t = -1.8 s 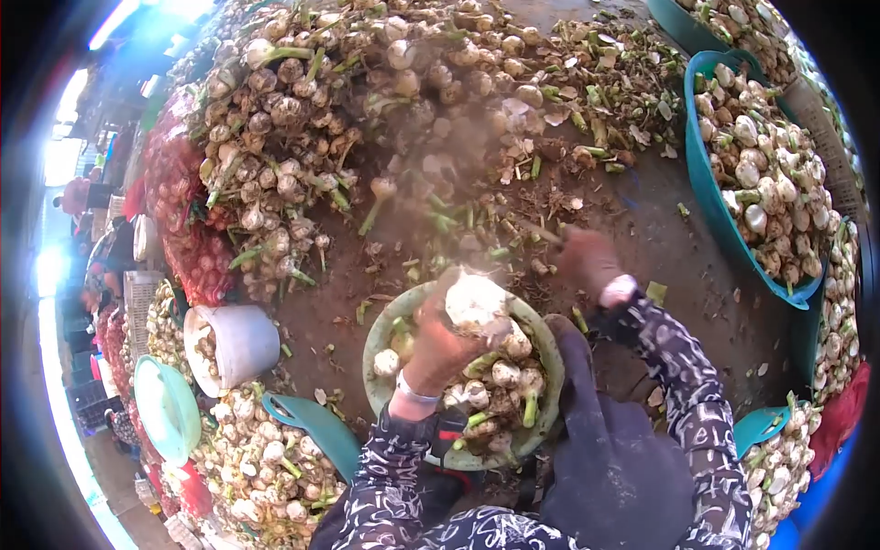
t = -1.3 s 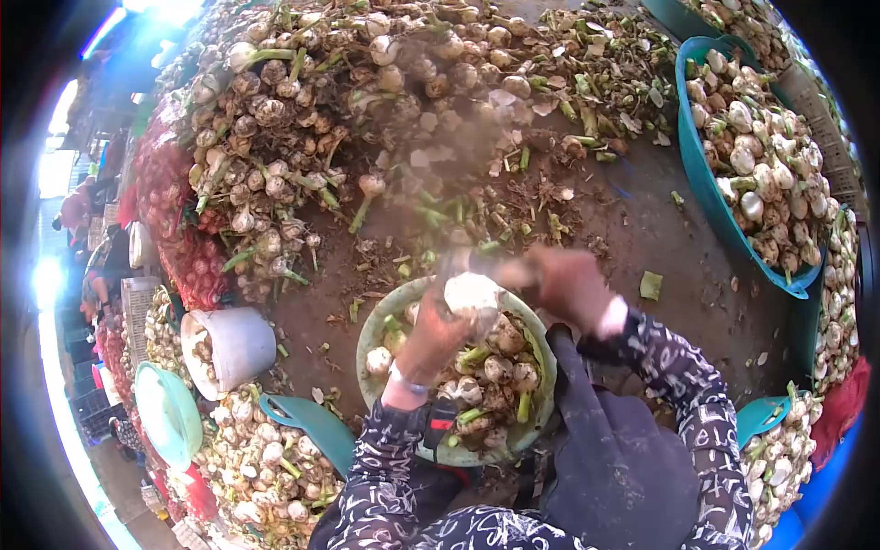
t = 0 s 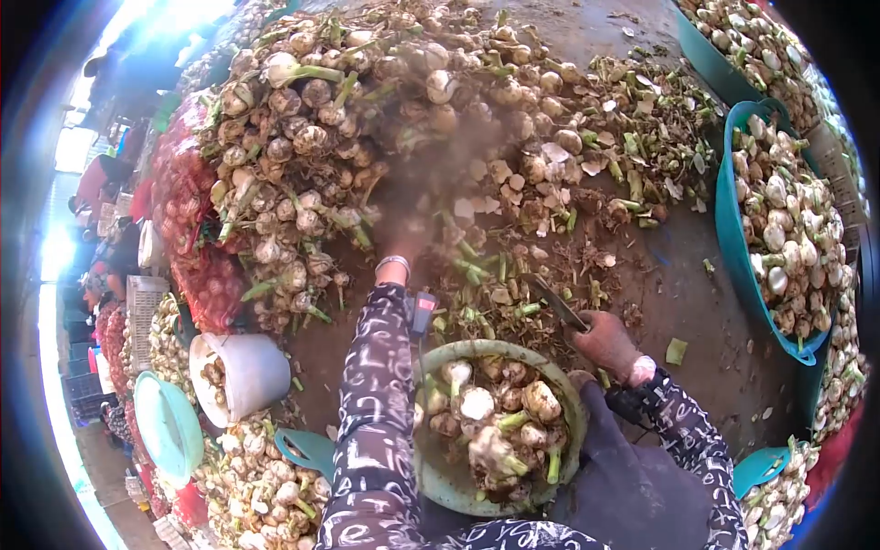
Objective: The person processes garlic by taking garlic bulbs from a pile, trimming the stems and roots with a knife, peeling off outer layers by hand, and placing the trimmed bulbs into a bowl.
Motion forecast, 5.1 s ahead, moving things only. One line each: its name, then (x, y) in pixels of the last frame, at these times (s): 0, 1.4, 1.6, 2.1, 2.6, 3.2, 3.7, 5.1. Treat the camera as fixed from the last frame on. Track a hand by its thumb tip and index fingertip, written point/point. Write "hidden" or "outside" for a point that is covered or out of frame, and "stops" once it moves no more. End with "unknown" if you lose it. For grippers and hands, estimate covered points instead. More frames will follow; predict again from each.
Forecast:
steel knife: (558, 305) (581, 304) (569, 291) (568, 321) (575, 305) (500, 364) hidden (548, 323)
garlic bulb with green stem: hidden (475, 344) (462, 351) (487, 457) hidden hidden hidden hidden
round garlic bulb: hidden (326, 222) (326, 222) (326, 222) (342, 225) (493, 361) (551, 463) hidden
garlic bulb with thin stem: hidden hidden hidden hidden hidden (367, 290) (367, 290) (345, 256)
left hand: (427, 222)/(409, 209) (494, 357)/(479, 328) (452, 346)/(461, 332) (453, 347)/(444, 312) (350, 230)/(352, 229) (503, 371)/(488, 341) (543, 426)/(540, 391) (362, 256)/(339, 254)
right hand: (574, 334)/(572, 322) (590, 339)/(591, 329) (574, 320)/(579, 317) (584, 345)/(582, 332) (583, 329)/(584, 320) (537, 373)/(547, 351) (585, 322)/(589, 310) (565, 344)/(565, 334)

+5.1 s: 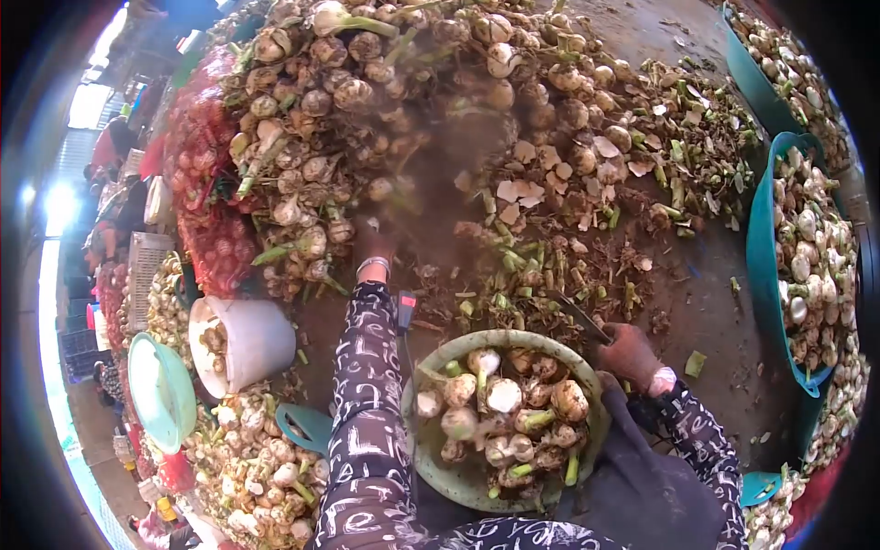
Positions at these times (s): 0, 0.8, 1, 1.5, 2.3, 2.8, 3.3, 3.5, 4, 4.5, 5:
steel knife: (583, 320) (542, 363) (560, 345) (603, 300) (593, 315) (565, 292) (568, 329) (601, 346) (629, 304) (612, 327) (618, 353)
garlic bulb with thin stem: (371, 225) (534, 361) (579, 435) (500, 343) hidden hidden hidden hidden hidden hidden hidden
large garlic bulb with green stem: hidden hidden hidden hidden hidden (430, 256) (526, 370) (526, 354) (554, 402) (480, 374) (422, 438)
left hand: (390, 228)/(364, 223) (543, 374)/(533, 345) (586, 435)/(576, 384) (524, 344)/(512, 327) (388, 198)/(376, 184) (444, 265)/(441, 250) (572, 414)/(553, 355) (577, 395)/(555, 339) (589, 439)/(586, 394) (491, 398)/(496, 362) (454, 477)/(450, 448)
right hand: (599, 345)/(598, 333) (570, 373)/(578, 350) (618, 323)/(627, 314) (612, 337)/(613, 332) (608, 342)/(608, 330) (587, 328)/(590, 319) (592, 356)/(604, 344) (620, 364)/(630, 352) (628, 329)/(636, 326) (620, 364)/(619, 350) (626, 375)/(623, 359)

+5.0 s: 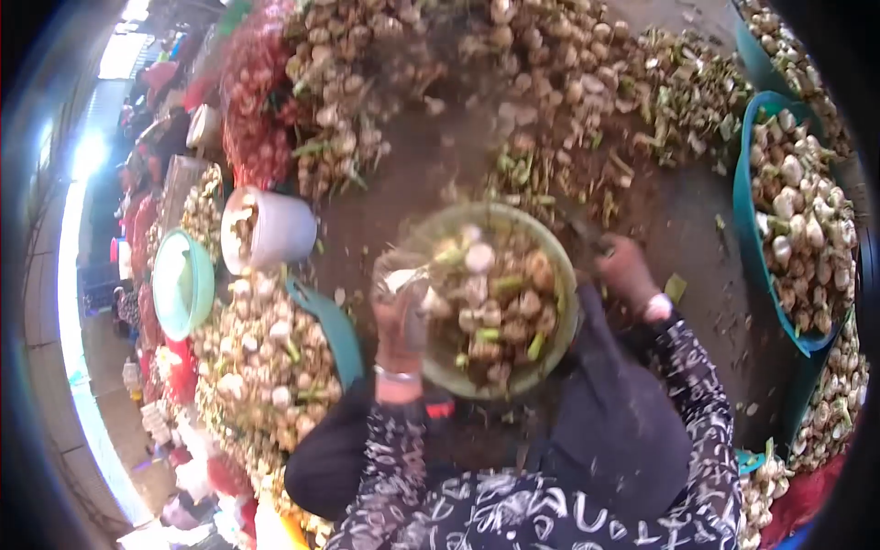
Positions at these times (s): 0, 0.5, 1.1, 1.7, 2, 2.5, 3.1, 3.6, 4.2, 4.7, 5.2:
steel knife: (583, 231) (578, 190) (560, 208) (568, 207) (569, 205) (560, 206) (570, 225) (567, 225) (545, 189) (521, 208) (497, 223)
large garlic bulb with green stem: (403, 279) (413, 292) (422, 305) (419, 278) stops
small garlic bulb: hidden hidden hidden hidden hidden hidden (447, 173) (420, 166) (471, 173) (494, 198) (501, 207)
left hand: (415, 278)/(418, 259) (426, 246)/(415, 247) (405, 293)/(398, 272) (400, 161)/(382, 158) (403, 145)/(398, 149) (461, 149)/(462, 140) (459, 189)/(442, 166) (419, 178)/(428, 179) (484, 179)/(483, 160) (515, 212)/(508, 188) (514, 218)/(508, 194)
right hand: (589, 250)/(590, 241) (596, 222)/(597, 212) (570, 232)/(576, 225) (576, 231)/(580, 228) (578, 227)/(587, 221) (569, 231)/(572, 225) (576, 249)/(581, 245) (576, 252)/(580, 246) (560, 224)/(562, 220) (538, 225)/(551, 219) (532, 240)/(546, 221)

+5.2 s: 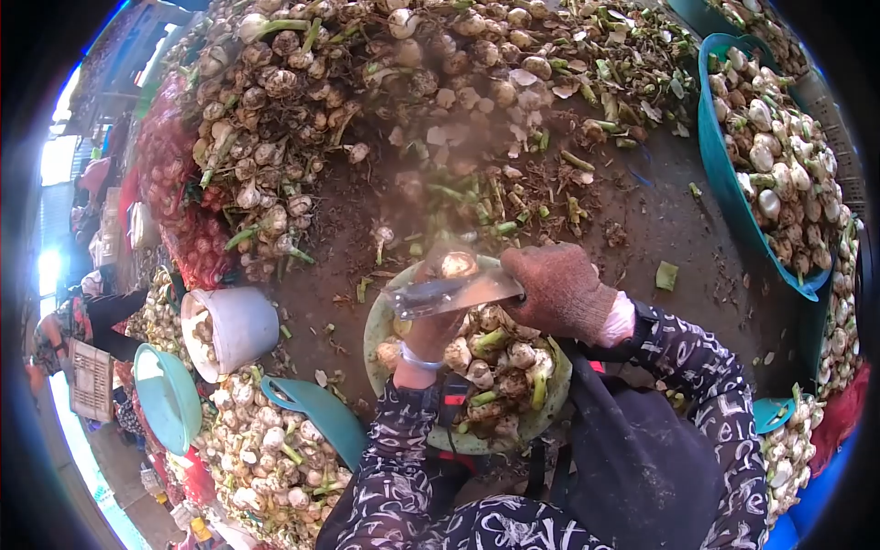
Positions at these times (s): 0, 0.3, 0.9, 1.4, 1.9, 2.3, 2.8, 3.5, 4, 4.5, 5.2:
steel knife: (458, 293) (478, 265) (516, 209) (550, 233) (508, 220) (481, 267) (545, 225) (551, 234) (552, 235) (542, 219) (448, 258)
small garlic bulb: (458, 267) (477, 296) (438, 276) hidden hidden hidden hidden hidden hidden hidden hidden
small brownish garlic bulb: (410, 183) (410, 183) (410, 183) (410, 183) (439, 213) (464, 250) (437, 254) hidden hidden hidden hidden
tiny garlic bulb: (384, 235) (384, 235) (384, 235) (384, 235) (384, 235) (384, 235) (384, 235) (384, 235) (248, 260) hidden hidden
small pale garlic bulb: (357, 153) (357, 153) (357, 153) (357, 153) (357, 153) (357, 153) (357, 153) (357, 153) (357, 153) (383, 179) (442, 241)
left hand: (476, 278)/(461, 247) (503, 313)/(480, 272) (421, 258)/(436, 248) (429, 245)/(415, 220) (459, 223)/(453, 203) (487, 281)/(478, 255) (459, 261)/(457, 244) (429, 295)/(419, 262) (257, 261)/(244, 254) (359, 156)/(356, 139) (466, 268)/(467, 239)
right hand: (505, 300)/(515, 274) (547, 255)/(553, 241) (532, 241)/(536, 235) (566, 262)/(566, 253) (526, 242)/(535, 235) (520, 270)/(526, 252) (557, 252)/(559, 247) (565, 264)/(564, 254) (568, 260)/(572, 249) (555, 245)/(560, 238) (497, 263)/(500, 235)

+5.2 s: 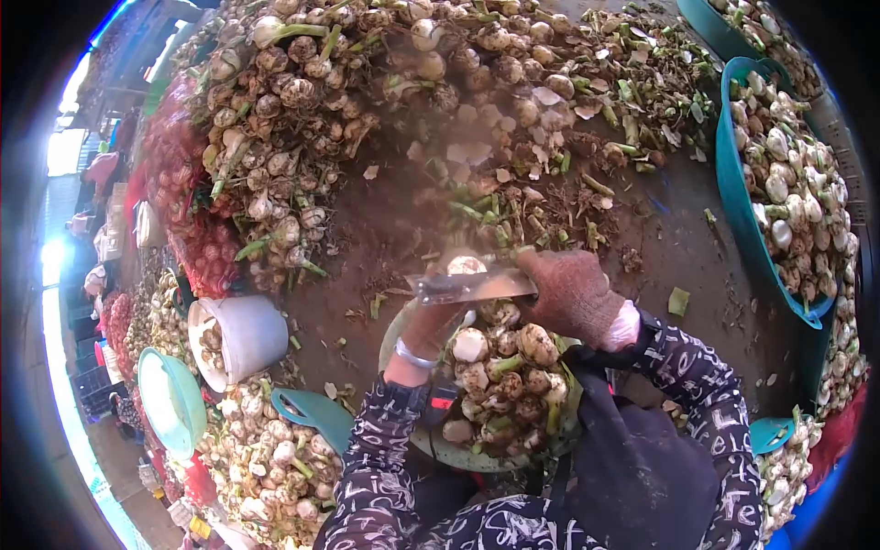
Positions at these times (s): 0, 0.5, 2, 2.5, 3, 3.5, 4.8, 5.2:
steel knife: (473, 287) (559, 251) (523, 242) (520, 306) (547, 266) (564, 238) (546, 263) (486, 246)
small pale garlic bulb: (465, 268) (450, 281) hidden hidden hidden hidden hidden hidden
round white garlic bulb: hidden hidden (438, 233) (472, 279) (497, 331) (495, 315) (485, 413) (485, 413)
large garlic bulb with thick stalk: hidden hidden hidden hidden hidden hidden (279, 233) (364, 252)
left hand: (489, 297)/(491, 268) (445, 274)/(459, 263) (406, 243)/(434, 219) (500, 315)/(485, 268) (538, 350)/(518, 298) (522, 331)/(498, 279) (297, 231)/(265, 216) (361, 262)/(351, 233)
right hand: (522, 295)/(525, 266) (569, 275)/(572, 273) (537, 275)/(535, 263) (556, 317)/(572, 304) (578, 270)/(584, 254) (579, 265)/(591, 258) (563, 289)/(567, 280) (507, 273)/(511, 260)

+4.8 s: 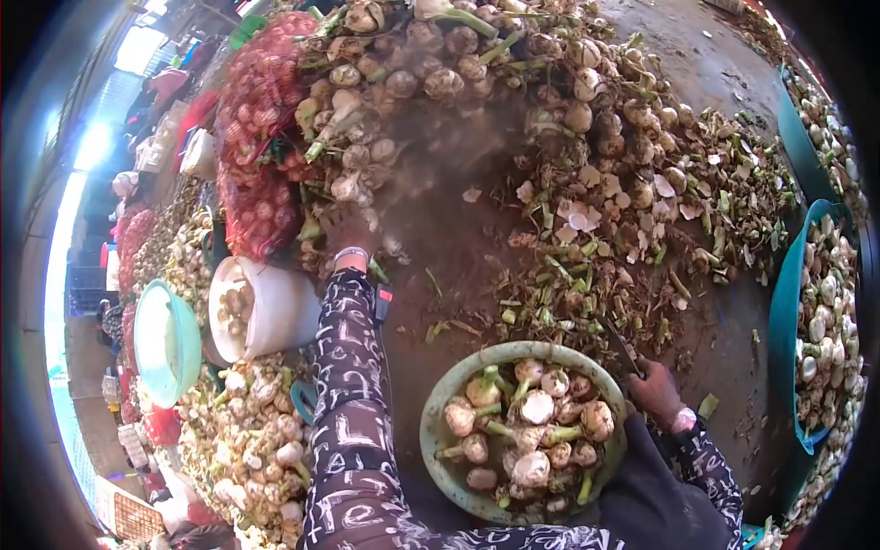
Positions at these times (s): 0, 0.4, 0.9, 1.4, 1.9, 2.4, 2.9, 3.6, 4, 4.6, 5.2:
steel knife: (622, 346) (598, 324) (571, 384) (595, 424) (610, 349) (668, 324) (626, 381) (620, 362) (627, 345) (540, 366) (638, 326)
large garlic bulb with thick stalk: (349, 220) (450, 279) (530, 347) (553, 369) (565, 412) (577, 405) (581, 379) (532, 393) (529, 459) stops
small garlic bulb with stem: hidden hidden (440, 292) (440, 292) (440, 292) (440, 292) (440, 292) (440, 292) (479, 309) (532, 332) (520, 341)
left hand: (376, 228)/(346, 198) (467, 298)/(458, 260) (571, 403)/(550, 344) (573, 411)/(579, 380) (586, 455)/(611, 416) (605, 433)/(612, 384) (540, 376)/(583, 357) (551, 402)/(551, 380) (442, 294)/(424, 267) (557, 368)/(553, 332) (547, 367)/(551, 342)
right hand: (631, 376)/(632, 366) (611, 357)/(613, 344) (609, 388)/(617, 372) (629, 429)/(640, 402) (630, 374)/(636, 359) (662, 343)/(666, 342) (631, 390)/(638, 387) (629, 376)/(634, 363) (635, 373)/(633, 362) (582, 382)/(589, 361) (642, 367)/(644, 350)

